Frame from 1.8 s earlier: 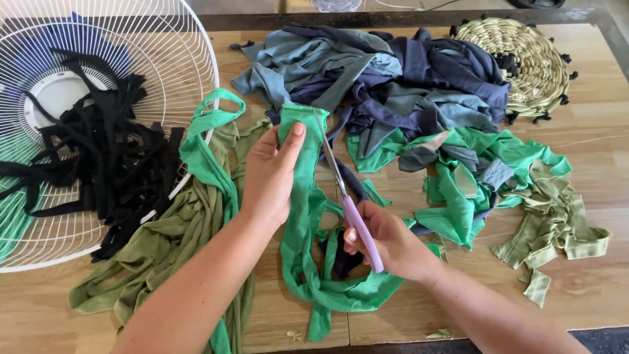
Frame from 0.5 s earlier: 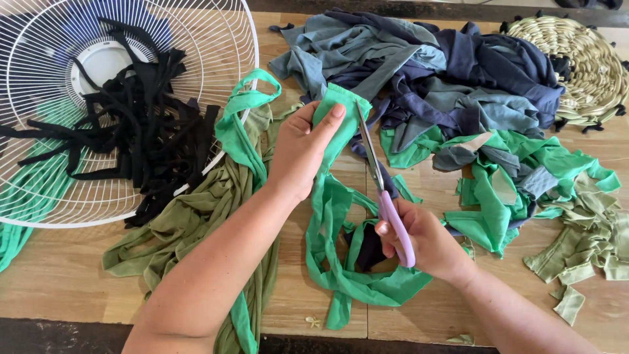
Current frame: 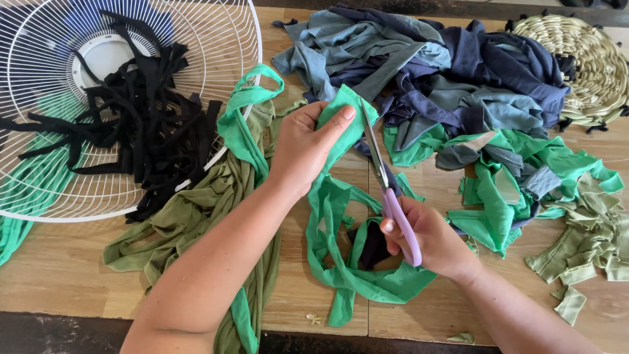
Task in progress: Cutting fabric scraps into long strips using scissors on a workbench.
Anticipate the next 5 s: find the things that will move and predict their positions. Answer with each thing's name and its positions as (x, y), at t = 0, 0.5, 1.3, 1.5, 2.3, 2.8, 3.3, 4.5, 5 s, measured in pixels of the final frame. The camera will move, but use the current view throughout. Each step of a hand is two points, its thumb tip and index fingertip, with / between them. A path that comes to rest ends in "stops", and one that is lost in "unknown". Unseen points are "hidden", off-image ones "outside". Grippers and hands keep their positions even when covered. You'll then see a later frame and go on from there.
purple-handled scissors: (387, 191) (393, 192) (405, 193) (405, 196) (409, 202) (415, 205) (414, 207) (485, 153) (477, 152)
long wide green fabric strip: (324, 216) (323, 218) (323, 223) (322, 222) (317, 224) (317, 226) (318, 227) (337, 252) (338, 255)
left hand: (356, 111)/(350, 122) (353, 112)/(344, 126) (351, 130)/(348, 132) (352, 141)/(351, 143) (348, 160)/(347, 149) (349, 175)/(347, 168) (352, 185)/(349, 172) (407, 184)/(404, 162) (411, 188)/(412, 162)
right hand: (379, 220)/(389, 229) (388, 225)/(398, 231) (401, 224)/(413, 229) (399, 227)/(412, 232) (413, 241)/(428, 235) (420, 240)/(426, 229) (419, 240)/(430, 232) (414, 190)/(439, 173) (410, 193)/(434, 179)

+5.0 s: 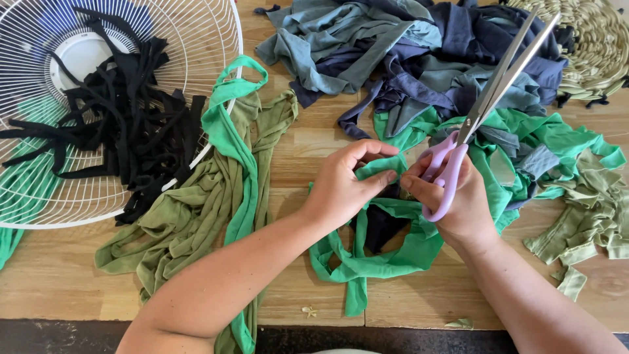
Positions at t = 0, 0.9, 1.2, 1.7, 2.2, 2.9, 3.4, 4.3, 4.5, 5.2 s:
purple-handled scissors: (464, 136) (467, 140) (466, 138) (477, 134) (489, 129) (471, 156) (452, 142) (460, 138) (466, 142) (413, 156)
long wide green fabric strip: (326, 248) (323, 247) (325, 247) (324, 242) (323, 243) (324, 246) (323, 242) (325, 251) (325, 251) (323, 228)
left hand: (398, 176)/(398, 150) (397, 168)/(398, 153) (393, 170)/(393, 148) (375, 168)/(392, 157) (398, 182)/(394, 170) (391, 174)/(385, 171) (390, 172)/(388, 176) (402, 181)/(406, 162) (404, 180)/(402, 167) (377, 143)/(383, 137)
right hand: (398, 182)/(421, 166) (409, 170)/(429, 162) (402, 174)/(427, 162) (410, 171)/(430, 159) (421, 167)/(443, 154) (407, 188)/(434, 169) (399, 178)/(428, 163) (404, 178)/(424, 166) (409, 173)/(431, 162) (397, 193)/(425, 159)

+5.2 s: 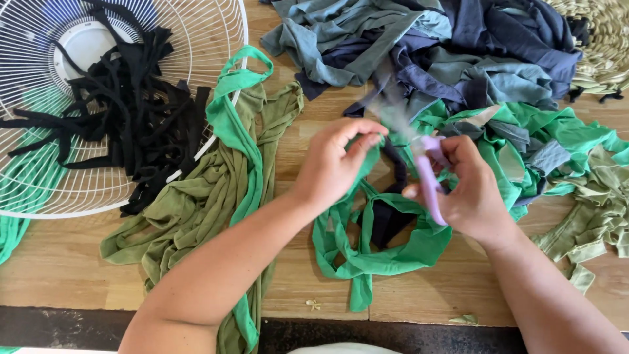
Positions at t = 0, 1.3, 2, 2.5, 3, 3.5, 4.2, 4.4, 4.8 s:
purple-handled scissors: (419, 151) (414, 143) (474, 129) (455, 152) (481, 118) (509, 113) (488, 115) (491, 115) (489, 128)
long wide green fabric strip: (327, 224) (325, 221) (325, 209) (313, 205) (314, 186) (323, 213) (345, 230) (327, 220) (331, 231)
left hand: (382, 138)/(389, 132) (366, 138)/(370, 127) (313, 97)/(308, 81) (298, 99)/(291, 70) (406, 225)/(404, 221) (384, 159)/(388, 156) (408, 173)/(412, 176) (363, 130)/(371, 140) (412, 186)/(425, 166)
right hand: (401, 189)/(430, 155) (405, 167)/(443, 159) (457, 178)/(465, 161) (452, 201)/(453, 172) (456, 172)/(454, 146) (459, 176)/(452, 150) (427, 164)/(438, 156) (433, 171)/(441, 162) (441, 208)/(436, 175)

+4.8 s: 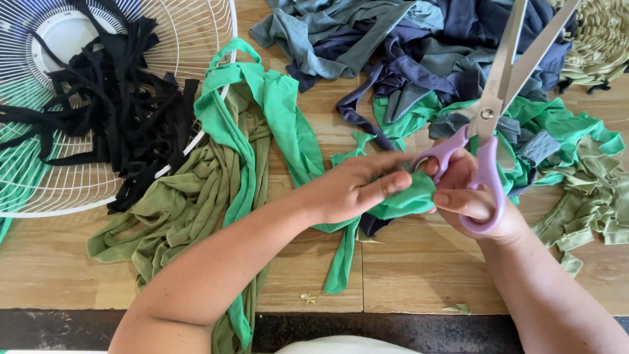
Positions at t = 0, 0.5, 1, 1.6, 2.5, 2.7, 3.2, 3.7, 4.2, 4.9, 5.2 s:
purple-handled scissors: (486, 120) (474, 112) (481, 112) (500, 114) (389, 152) (379, 157) (374, 163) (373, 163) (383, 166) (395, 166) (395, 167)
long wide green fabric strip: (329, 225) (323, 217) (376, 200) (338, 221) (317, 186) (318, 182) (341, 177) (339, 177) (317, 184) (311, 185) (308, 186)
left hand: (411, 178)/(423, 158) (391, 162)/(398, 167) (406, 161)/(379, 146) (402, 163)/(397, 162) (349, 98)/(339, 88) (339, 89)/(331, 79) (341, 91)/(331, 95) (330, 84)/(329, 83) (329, 83)/(330, 76) (352, 102)/(343, 59) (344, 104)/(331, 53)
right hand: (439, 201)/(434, 168) (430, 158)/(448, 137) (426, 167)/(432, 155) (428, 171)/(443, 138) (398, 185)/(380, 193) (385, 192)/(371, 197) (368, 202)/(369, 202) (367, 200)/(370, 205) (379, 207)/(385, 207) (396, 207)/(407, 205) (402, 207)/(410, 204)

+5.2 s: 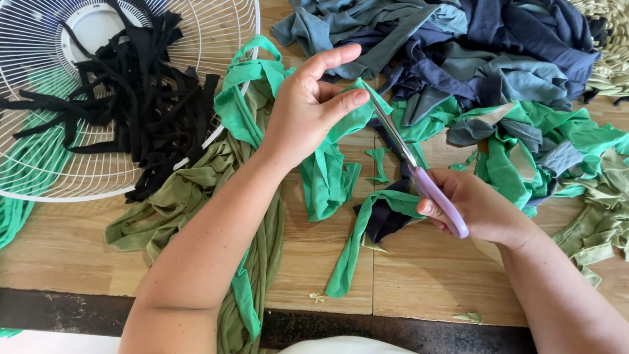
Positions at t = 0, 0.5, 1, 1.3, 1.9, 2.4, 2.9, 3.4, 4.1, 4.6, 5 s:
purple-handled scissors: (414, 167) (422, 166) (424, 166) (424, 170) (425, 175) (424, 173) (422, 176) (418, 177) (492, 115) (497, 123) (493, 130)
long wide green fabric strip: (325, 182) (325, 180) (325, 180) (326, 182) (325, 183) (323, 184) (325, 187) (325, 192) (314, 176) (318, 178) (315, 169)
left hand: (367, 100)/(356, 49) (359, 98)/(349, 52) (355, 95)/(343, 61) (363, 104)/(351, 70) (361, 118)/(353, 71) (355, 130)/(341, 73) (359, 141)/(341, 47) (365, 155)/(360, 70) (421, 180)/(415, 121) (417, 175)/(400, 163) (420, 184)/(404, 160)
right hand: (419, 208)/(427, 206) (427, 205)/(433, 205) (429, 207)/(439, 205) (432, 210)/(435, 203) (432, 216)/(435, 208) (432, 212)/(436, 205) (431, 215)/(439, 209) (428, 217)/(429, 209) (431, 174)/(439, 152) (435, 173)/(447, 152) (434, 183)/(437, 157)

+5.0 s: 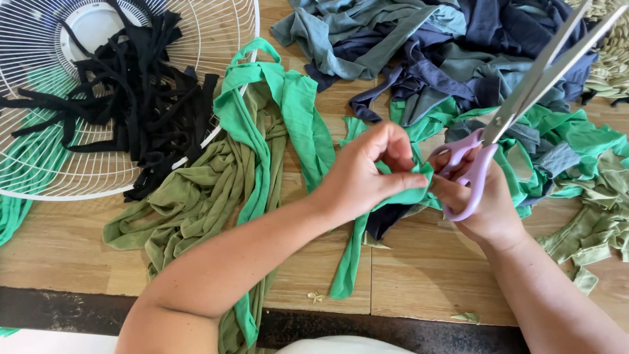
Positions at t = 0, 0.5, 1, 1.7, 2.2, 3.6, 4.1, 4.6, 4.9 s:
purple-handled scissors: (494, 131) (521, 131) (591, 150) (576, 139) (522, 114) (518, 129) (511, 133) (506, 142) (504, 148)
long wide green fabric strip: (316, 169) (312, 159) (325, 180) (315, 156) stops
left hand: (422, 185)/(406, 161) (428, 161)/(415, 148) (342, 108)/(354, 109) (285, 68)/(288, 58) (420, 205)/(412, 189) (423, 193)/(421, 137) (411, 161)/(410, 161) (420, 171)/(422, 165) (426, 173)/(421, 122)
right hand: (435, 183)/(438, 157) (436, 194)/(439, 144) (574, 125)/(594, 120) (522, 127)/(544, 123) (462, 154)/(480, 134) (435, 168)/(457, 153) (436, 170)/(462, 146) (435, 173)/(461, 154) (438, 173)/(460, 155)

